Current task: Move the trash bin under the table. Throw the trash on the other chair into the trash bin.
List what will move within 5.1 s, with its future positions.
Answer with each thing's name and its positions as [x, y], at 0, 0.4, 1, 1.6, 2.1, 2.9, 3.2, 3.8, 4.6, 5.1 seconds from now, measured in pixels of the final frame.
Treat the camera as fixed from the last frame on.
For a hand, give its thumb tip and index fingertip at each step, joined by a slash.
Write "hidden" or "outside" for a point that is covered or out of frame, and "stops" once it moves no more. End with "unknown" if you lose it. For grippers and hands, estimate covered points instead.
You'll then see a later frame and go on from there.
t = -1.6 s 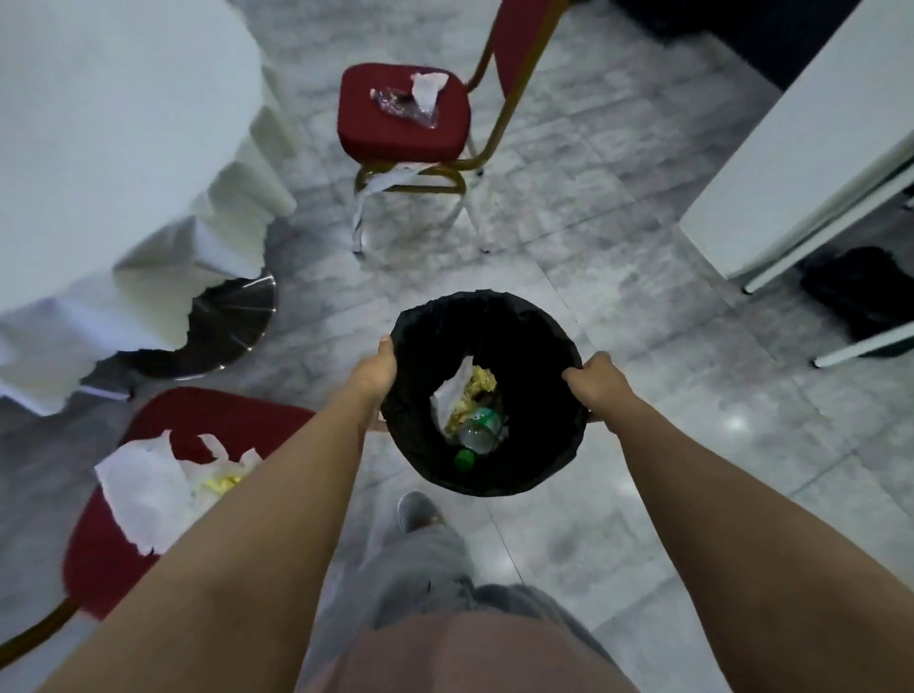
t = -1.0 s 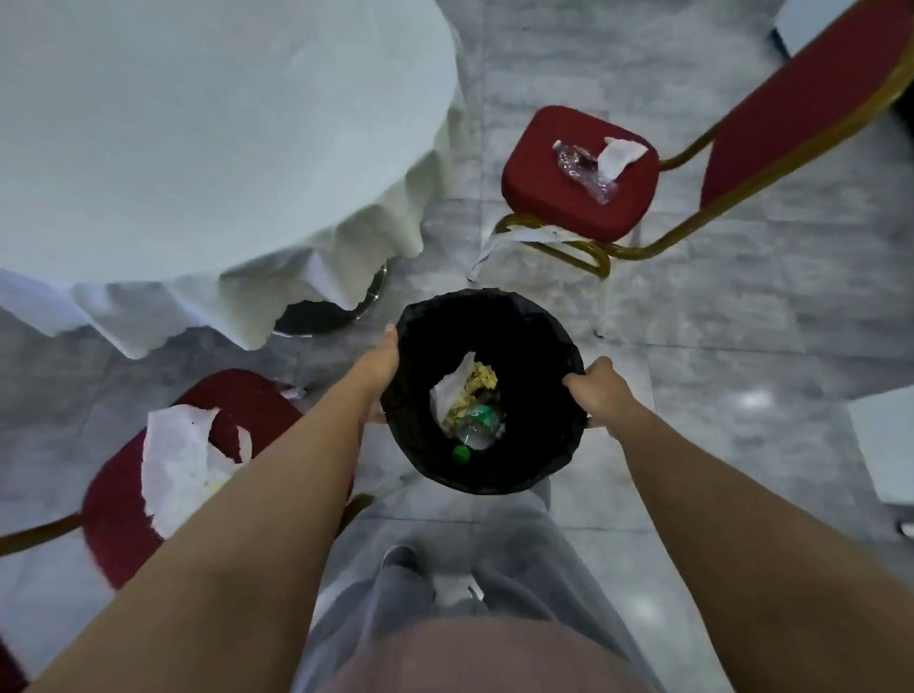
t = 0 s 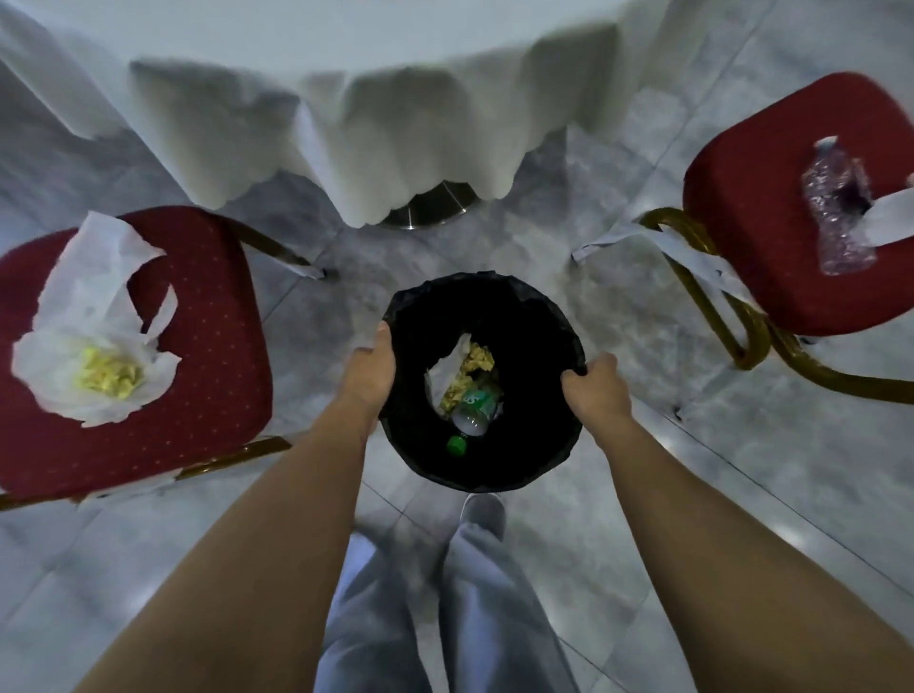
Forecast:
trash bin with black liner: [483, 381] [477, 371] [475, 370] [467, 367] [458, 348] stops
white tissue with yellow food scraps: [94, 329] [94, 329] [94, 329] [94, 329] [94, 329] [94, 329] [103, 328] [132, 324] [155, 338] [288, 316]
left hand: [382, 318]/[388, 353] [403, 330]/[403, 357] [413, 335]/[415, 357] [402, 336]/[403, 352] [275, 340]/[278, 340] [42, 364]/[4, 406] [67, 353]/[61, 392] [62, 339]/[99, 363] [77, 342]/[109, 341] [228, 310]/[252, 314]
right hand: [571, 374]/[595, 367] [544, 365]/[567, 358] [524, 363]/[540, 362] [493, 365]/[519, 356] [387, 366]/[417, 343] [76, 324]/[108, 273] [60, 320]/[83, 279] [94, 340]/[139, 335] [90, 337]/[128, 318] [245, 316]/[265, 315]

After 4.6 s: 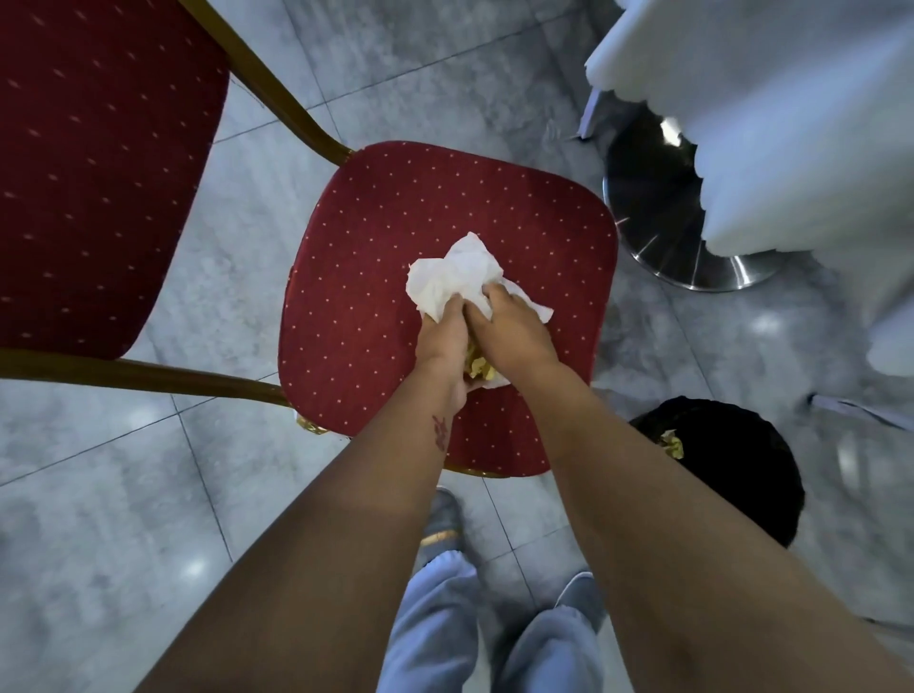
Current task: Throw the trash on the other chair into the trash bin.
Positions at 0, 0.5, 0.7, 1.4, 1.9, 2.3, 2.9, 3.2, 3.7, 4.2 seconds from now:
white tissue with yellow food scraps: [471, 303] [609, 355] [678, 401] [695, 470] [663, 455] stops
left hand: [461, 299]/[466, 303] [652, 363]/[642, 365] [751, 424]/[735, 427] [773, 483]/[733, 475] [817, 495]/[771, 479] outside outside outside outside outside
right hand: [469, 298]/[486, 283] [655, 374]/[645, 368] [749, 435]/[731, 431] [792, 490]/[779, 487] [861, 531]/[853, 516] outside outside outside outside outside

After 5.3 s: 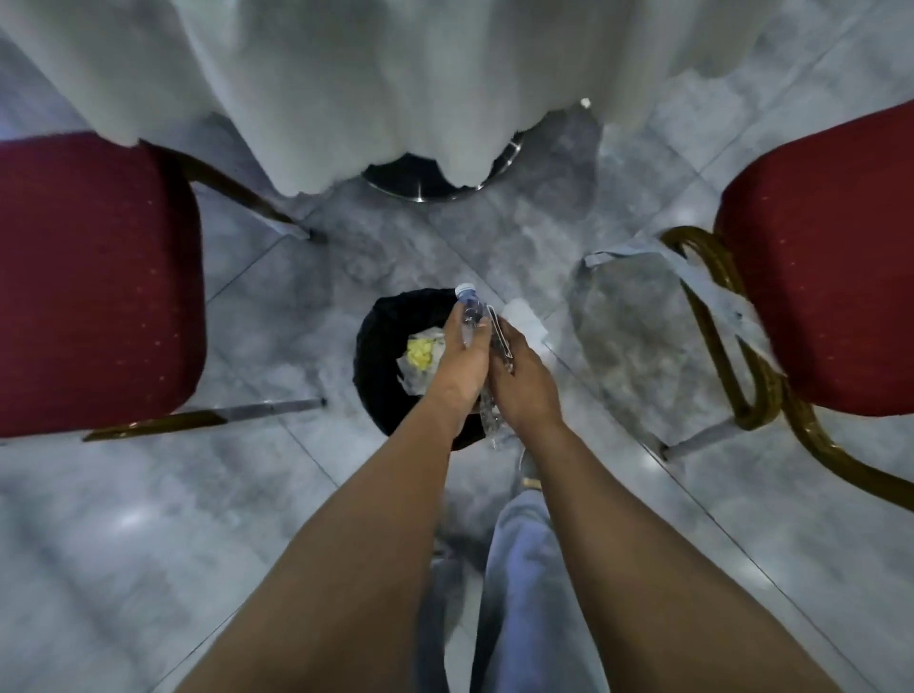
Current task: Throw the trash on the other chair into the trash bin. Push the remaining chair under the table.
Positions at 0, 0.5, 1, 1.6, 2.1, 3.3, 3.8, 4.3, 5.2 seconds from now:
clear plastic bottle with gum packet and tissue: [491, 347] [445, 370] stops
red chair with gold frame: [86, 286] [86, 286] [86, 286] [86, 286] [86, 286] [86, 286] [65, 279] [22, 283] outside
left hand: [487, 318]/[465, 300] [407, 350]/[395, 342] [378, 381]/[362, 369] [79, 675]/[50, 583] outside unknown
right hand: [490, 347]/[501, 318] [422, 366]/[440, 340] [429, 415]/[452, 386] [250, 604]/[311, 470] outside outside unknown

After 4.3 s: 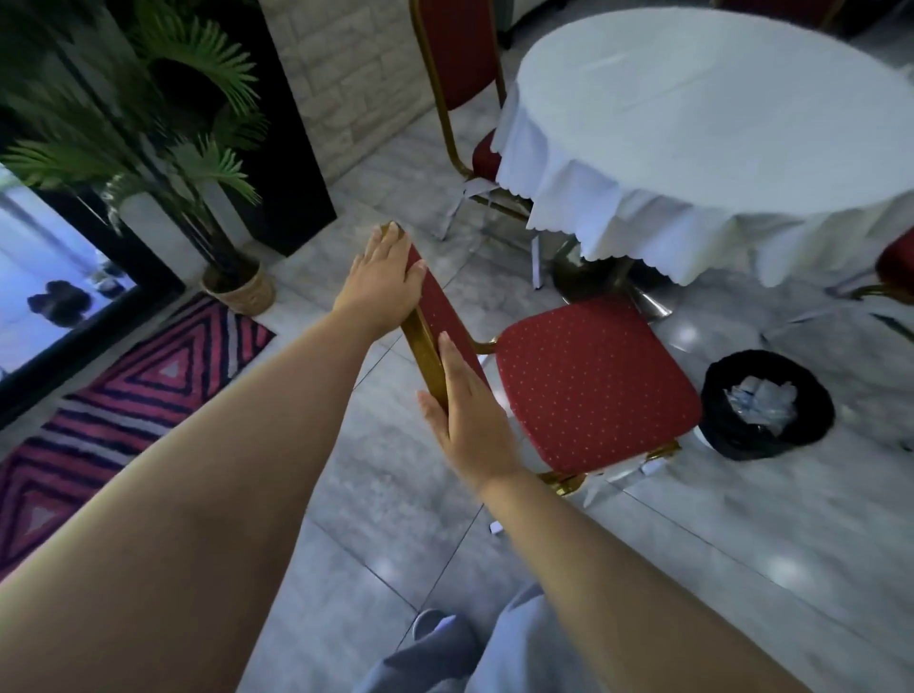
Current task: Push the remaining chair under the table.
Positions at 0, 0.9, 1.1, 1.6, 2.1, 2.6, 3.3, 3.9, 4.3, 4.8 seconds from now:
red chair with gold frame: [557, 383] [554, 388] [550, 390] [538, 390] [541, 392] [541, 379] [570, 325] [578, 301] [586, 306] [573, 298]
left hand: [419, 258]/[402, 229] [411, 298]/[400, 265] [422, 341]/[405, 307] [485, 470]/[446, 427] [528, 475]/[518, 414] [487, 381]/[495, 339] [540, 247]/[545, 220] [570, 189]/[573, 170] [578, 185]/[582, 169] [649, 186]/[645, 175]
right hand: [419, 388]/[443, 337] [449, 445]/[464, 380] [485, 494]/[493, 423] [618, 598]/[607, 512] [578, 529]/[586, 450] [587, 439]/[601, 388] [626, 283]/[645, 259] [651, 215]/[662, 205] [655, 210]/[666, 201] [712, 243]/[730, 235]

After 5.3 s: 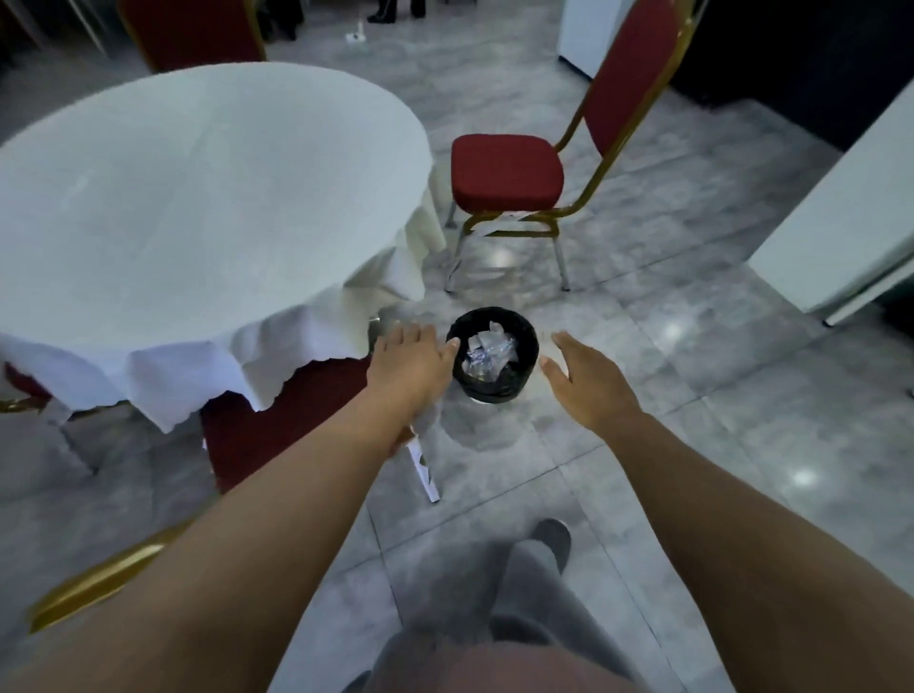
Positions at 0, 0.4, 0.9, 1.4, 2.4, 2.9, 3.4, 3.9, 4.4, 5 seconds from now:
left hand: [450, 341]/[427, 331] [582, 287]/[558, 274] [650, 186]/[629, 179] [679, 87]/[657, 86] [697, 12]/outside [692, 17]/[675, 0] [692, 16]/outside [693, 8]/outside outside outside
right hand: [543, 357]/[555, 333] [666, 288]/[678, 271] [722, 182]/[729, 176] [728, 81]/[734, 78] outside outside outside outside outside outside

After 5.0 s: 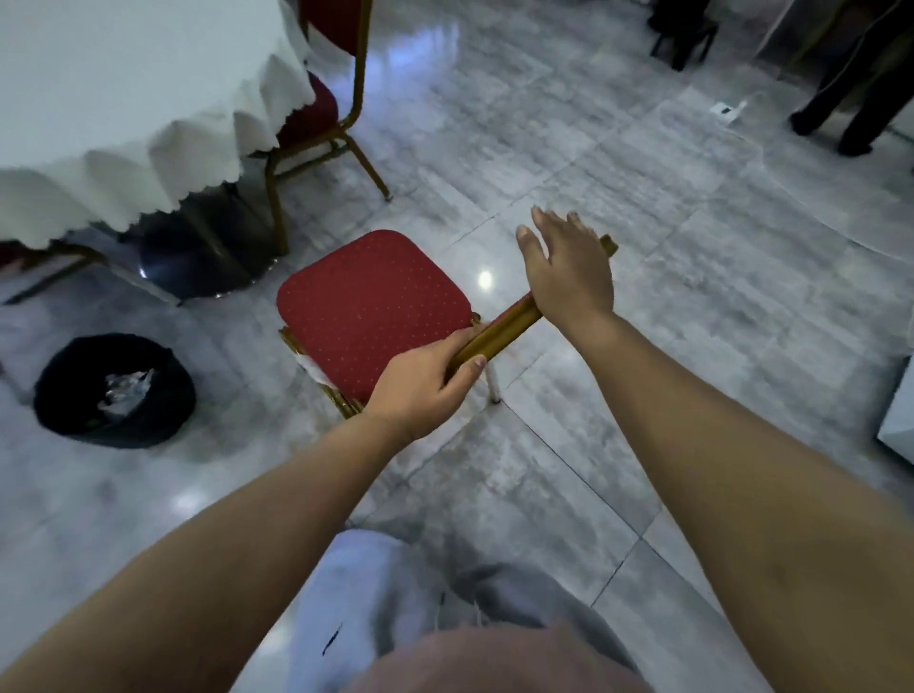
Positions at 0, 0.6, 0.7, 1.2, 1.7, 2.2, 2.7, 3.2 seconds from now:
red chair with gold frame: [403, 326] [392, 304] [385, 297] [324, 236] [289, 201] [260, 172] [239, 163] [238, 163]
left hand: [482, 350]/[488, 319] [465, 300]/[449, 267] [449, 287]/[432, 257] [335, 215]/[317, 192] [285, 169]/[269, 151] [222, 127]/[208, 120] [180, 115]/[157, 103] [179, 111]/[160, 104]
right hand: [525, 229]/[537, 211] [487, 200]/[496, 184] [472, 191]/[481, 174] [355, 133]/[367, 113] [302, 90]/[315, 73] [240, 56]/[253, 42] [199, 45]/[218, 36] [196, 48]/[216, 38]

